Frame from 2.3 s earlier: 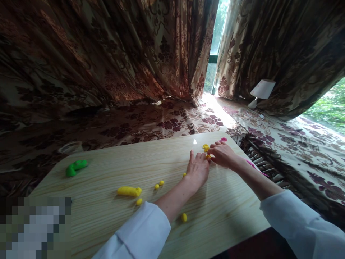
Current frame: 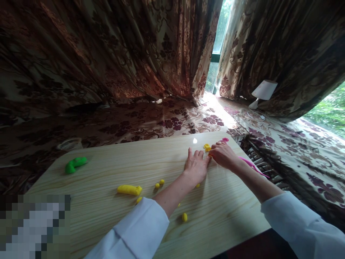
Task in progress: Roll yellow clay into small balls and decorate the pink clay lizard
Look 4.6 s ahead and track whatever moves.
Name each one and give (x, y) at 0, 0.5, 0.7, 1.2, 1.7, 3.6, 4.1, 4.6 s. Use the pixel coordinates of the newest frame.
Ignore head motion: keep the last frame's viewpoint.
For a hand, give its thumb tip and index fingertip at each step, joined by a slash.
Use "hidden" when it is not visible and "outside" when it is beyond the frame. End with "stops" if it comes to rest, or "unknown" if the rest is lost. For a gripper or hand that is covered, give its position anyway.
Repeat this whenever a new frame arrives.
flattened yellow clay piece: (210, 155) (210, 154) (210, 154) (210, 155) (211, 155) (196, 162) (153, 210) (157, 209)
right hand: (213, 155)/(212, 157) (222, 164)/(219, 165) (221, 171)/(215, 166) (214, 164)/(212, 159) (217, 168)/(215, 167) (199, 161)/(198, 163) (163, 206)/(157, 203) (162, 209)/(160, 216)

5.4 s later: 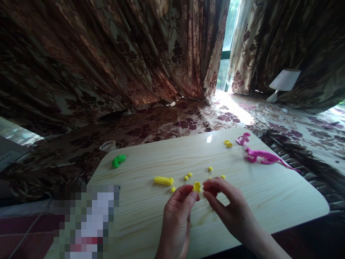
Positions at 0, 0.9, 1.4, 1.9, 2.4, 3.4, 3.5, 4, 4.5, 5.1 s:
flattened yellow clay piece: (197, 187) (199, 189) (202, 189) (202, 190) (208, 189) (230, 146) stops
left hand: (196, 192)/(193, 187) (200, 193)/(198, 190) (202, 193)/(199, 189) (203, 193)/(201, 190) (209, 196)/(206, 186) (201, 206)/(203, 202) (201, 206)/(204, 202) (201, 209)/(205, 206) stops
right hand: (206, 195)/(203, 189) (208, 197)/(202, 191) (211, 190)/(207, 191) (208, 190)/(206, 197) (214, 190)/(208, 188) (230, 146)/(230, 141) unknown

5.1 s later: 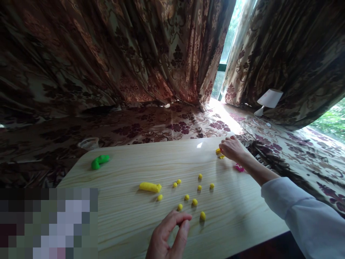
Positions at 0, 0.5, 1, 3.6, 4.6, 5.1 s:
flattened yellow clay piece: (221, 156) (221, 156) (221, 156) (225, 158) (227, 157) (229, 158)
right hand: (221, 150)/(220, 145) (222, 149)/(224, 149) (221, 146)/(222, 147) (229, 156)/(228, 157) (233, 169)/(227, 158) (233, 169)/(228, 162)

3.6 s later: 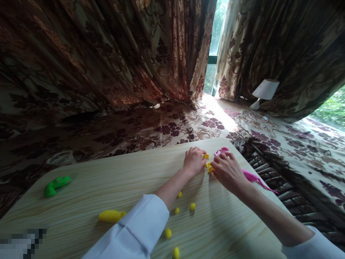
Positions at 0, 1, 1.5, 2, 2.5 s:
right hand: (214, 167)/(214, 168) (219, 184)/(213, 169) (220, 184)/(215, 174) (222, 186)/(216, 178) (225, 199)/(224, 200)

